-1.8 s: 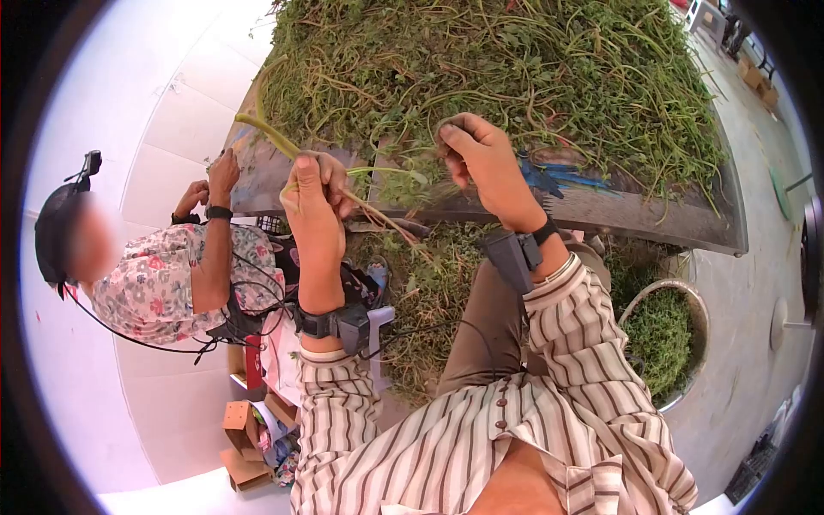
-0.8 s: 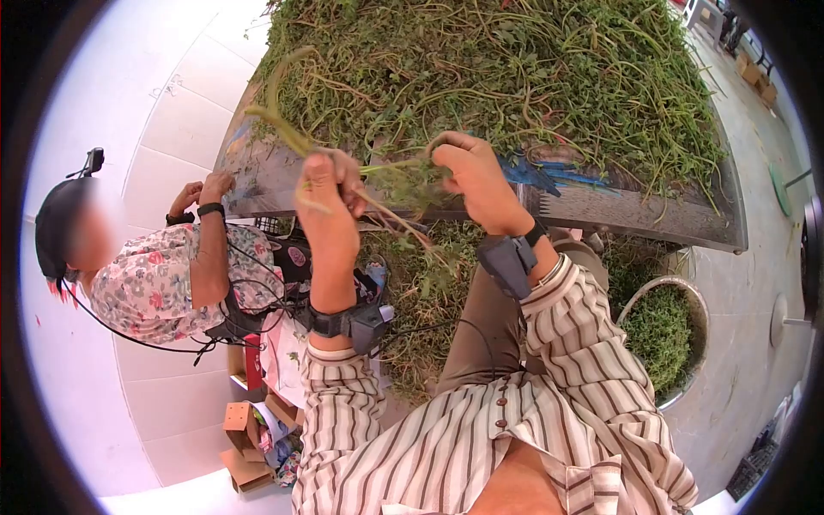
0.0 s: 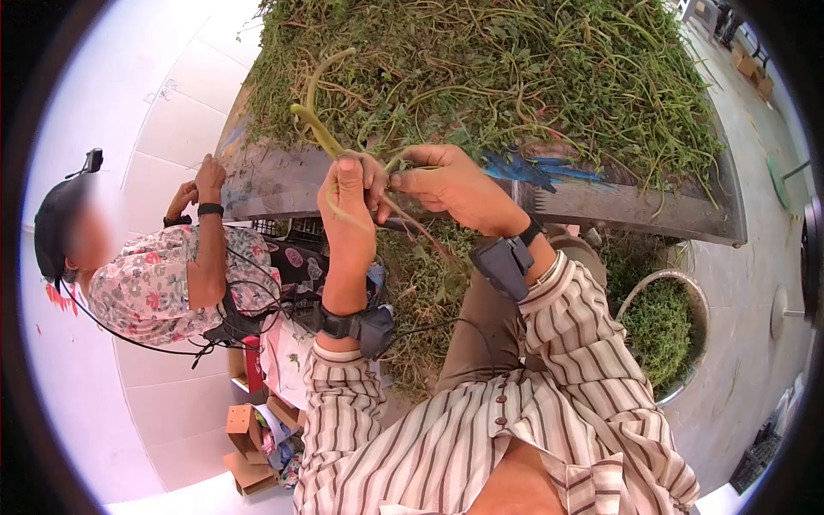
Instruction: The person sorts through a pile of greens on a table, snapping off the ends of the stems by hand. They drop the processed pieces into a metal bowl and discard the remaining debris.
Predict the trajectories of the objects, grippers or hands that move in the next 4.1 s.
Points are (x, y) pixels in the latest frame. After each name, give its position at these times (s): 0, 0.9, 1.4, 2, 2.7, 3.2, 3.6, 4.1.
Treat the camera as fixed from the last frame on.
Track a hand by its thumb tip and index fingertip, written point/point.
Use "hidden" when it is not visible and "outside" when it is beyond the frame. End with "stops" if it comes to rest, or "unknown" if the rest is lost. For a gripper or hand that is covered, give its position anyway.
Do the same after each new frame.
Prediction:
thick branched green stem: (350, 167) (313, 178) (331, 177) (254, 191) (267, 196) (265, 194) (278, 193) (257, 199)
handful of plucked leaves: hidden hidden hidden hidden hidden (447, 166) (427, 201) (431, 189)
left hand: (339, 152)/(364, 181) (283, 161)/(316, 187) (305, 160)/(334, 188) (223, 178)/(253, 198) (239, 184)/(272, 204) (239, 183)/(272, 204) (247, 183)/(280, 203) (223, 189)/(257, 208)
right hand: (398, 176)/(405, 182) (399, 178)/(389, 179) (393, 185)/(380, 178) (406, 172)/(403, 179) (396, 189)/(388, 185) (425, 173)/(425, 166) (403, 187)/(385, 178) (419, 170)/(416, 175)

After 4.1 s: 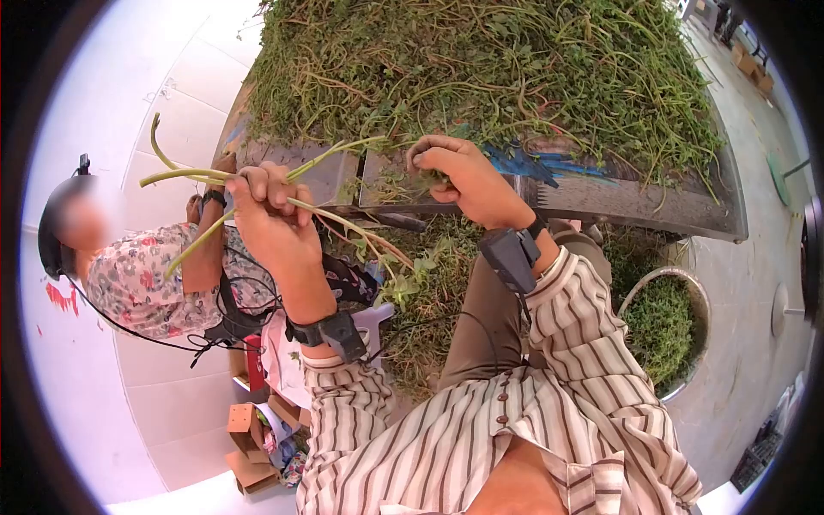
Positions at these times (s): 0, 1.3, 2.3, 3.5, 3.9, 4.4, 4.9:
thick branched green stem: (260, 185) (286, 183) (301, 195) (259, 228) (269, 215) (289, 188) (290, 206)
handful of plucked leaves: (435, 179) (426, 222) hidden hidden hidden (428, 207) (433, 210)
left hand: (227, 174)/(260, 195) (258, 171)/(286, 184) (269, 181)/(301, 201) (229, 221)/(258, 230) (241, 208)/(276, 215) (255, 180)/(287, 188) (247, 188)/(286, 197)
right hand: (423, 160)/(420, 166) (393, 209)/(386, 215) (400, 253)/(380, 251) (389, 263)/(382, 254) (397, 225)/(396, 230) (417, 199)/(414, 190) (420, 190)/(426, 192)

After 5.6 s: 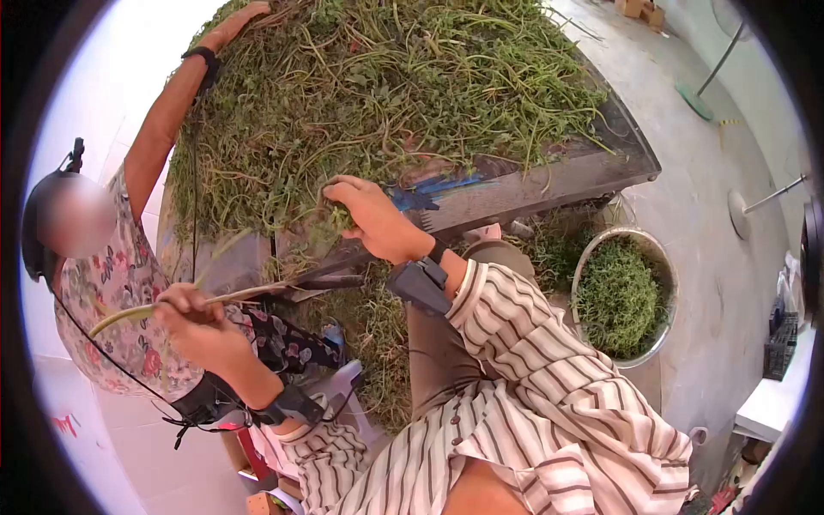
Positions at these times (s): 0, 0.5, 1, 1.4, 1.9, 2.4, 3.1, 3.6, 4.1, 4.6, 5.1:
thick branched green stem: (187, 304) (247, 284) (423, 230) (552, 256) (656, 270) hidden hidden hidden hidden hidden hidden
handful of plucked leaves: (340, 216) (612, 218) hidden hidden hidden hidden hidden hidden hidden hidden hidden
left hand: (147, 310)/(174, 308) (217, 270)/(239, 282) (447, 224)/(428, 230) (527, 265)/(521, 257) (456, 259)/(457, 230) (397, 284)/(392, 266) (324, 292)/(324, 278) (394, 273)/(397, 249) (440, 291)/(443, 271) (384, 314)/(385, 301) (363, 325)/(368, 312)
right hand: (330, 190)/(325, 195) (603, 223)/(609, 194) (596, 272)/(600, 230) (555, 297)/(545, 245) (658, 260)/(650, 266) (611, 210)/(607, 220) (224, 277)/(229, 288) (367, 39)/(348, 49) (293, 82)/(283, 107) (261, 183)/(288, 179) (282, 101)/(262, 126)

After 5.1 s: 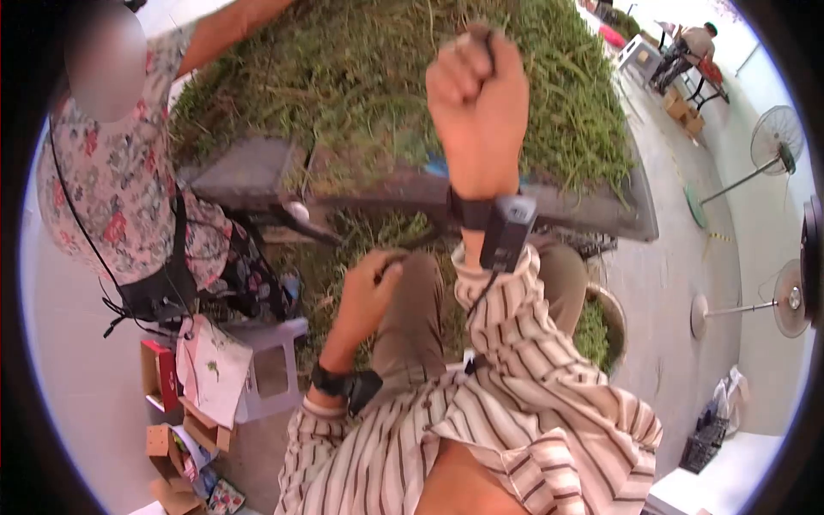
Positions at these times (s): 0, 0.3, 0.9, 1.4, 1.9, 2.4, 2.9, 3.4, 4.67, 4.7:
tangled clump of greens: hidden hidden hidden hidden (492, 13) (492, 13) (496, 11) (493, 18) (479, 72) (480, 71)
left hand: (395, 267)/(401, 256) (412, 247)/(416, 237) (431, 138)/(431, 117) (472, 91)/(466, 68) (496, 42)/(479, 31) (498, 35)/(463, 22) (493, 21)/(477, 27) (482, 26)/(478, 32) (456, 83)/(445, 95) (453, 81)/(442, 93)
right hand: (499, 35)/(483, 39) (497, 37)/(464, 42) (543, 98)/(529, 94) (541, 100)/(530, 98) (554, 106)/(544, 102) (566, 112)/(556, 107) (571, 111)/(559, 107) (571, 109)/(561, 105) (553, 107)/(543, 103) (552, 107)/(543, 103)

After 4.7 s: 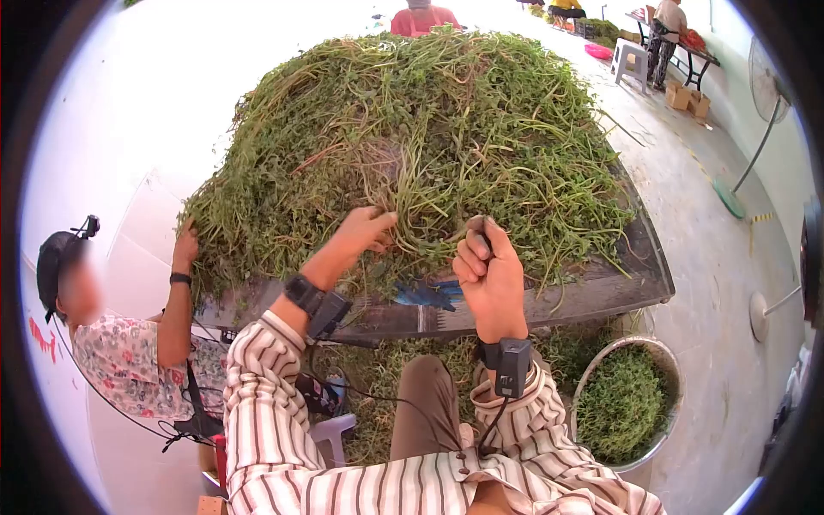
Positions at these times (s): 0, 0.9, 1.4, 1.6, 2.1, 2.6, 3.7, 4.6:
leafy clump of greens: hidden (380, 92) (389, 104) (388, 107) (385, 105) (367, 133) (345, 206) hidden
thin leafy green sprig: hidden hidden hidden hidden hidden hidden (415, 290) (380, 297)
left hand: (395, 211)/(394, 222) (420, 117)/(366, 93) (409, 123)/(376, 101) (403, 126)/(373, 99) (388, 119)/(380, 98) (367, 152)/(360, 127) (339, 234)/(321, 190) (401, 304)/(385, 307)
right hand: (492, 221)/(475, 225) (492, 220)/(473, 226) (494, 221)/(475, 224) (495, 222)/(478, 226) (495, 221)/(477, 227) (490, 221)/(473, 227) (492, 233)/(476, 239) (436, 241)/(417, 247)

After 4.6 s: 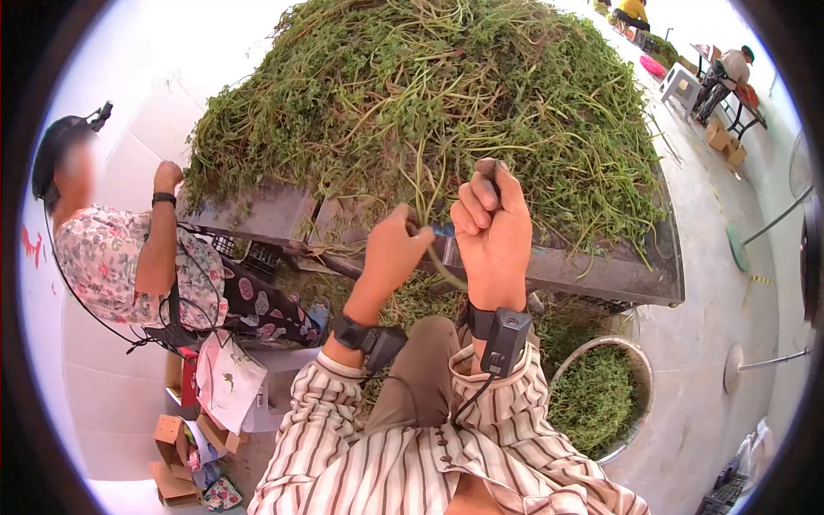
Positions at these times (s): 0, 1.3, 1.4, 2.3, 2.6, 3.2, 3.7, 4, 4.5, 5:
thin leafy green sprig: (422, 212) (321, 234) (319, 233) (308, 222) (304, 231) (296, 233) (300, 260) (307, 260) (317, 258) (310, 254)
left hand: (432, 231)/(411, 231) (317, 279)/(314, 265) (328, 278)/(325, 261) (319, 252)/(322, 252) (307, 251)/(314, 249) (292, 258)/(289, 244) (312, 265)/(310, 250) (318, 267)/(318, 253) (324, 267)/(324, 254) (293, 267)/(292, 255)
right hand: (503, 168)/(484, 167) (333, 230)/(335, 248) (332, 239)/(333, 253) (342, 242)/(341, 220) (351, 244)/(352, 234) (373, 227)/(367, 228) (336, 251)/(324, 226) (338, 255)/(334, 242) (353, 244)/(349, 236) (367, 228)/(368, 217)

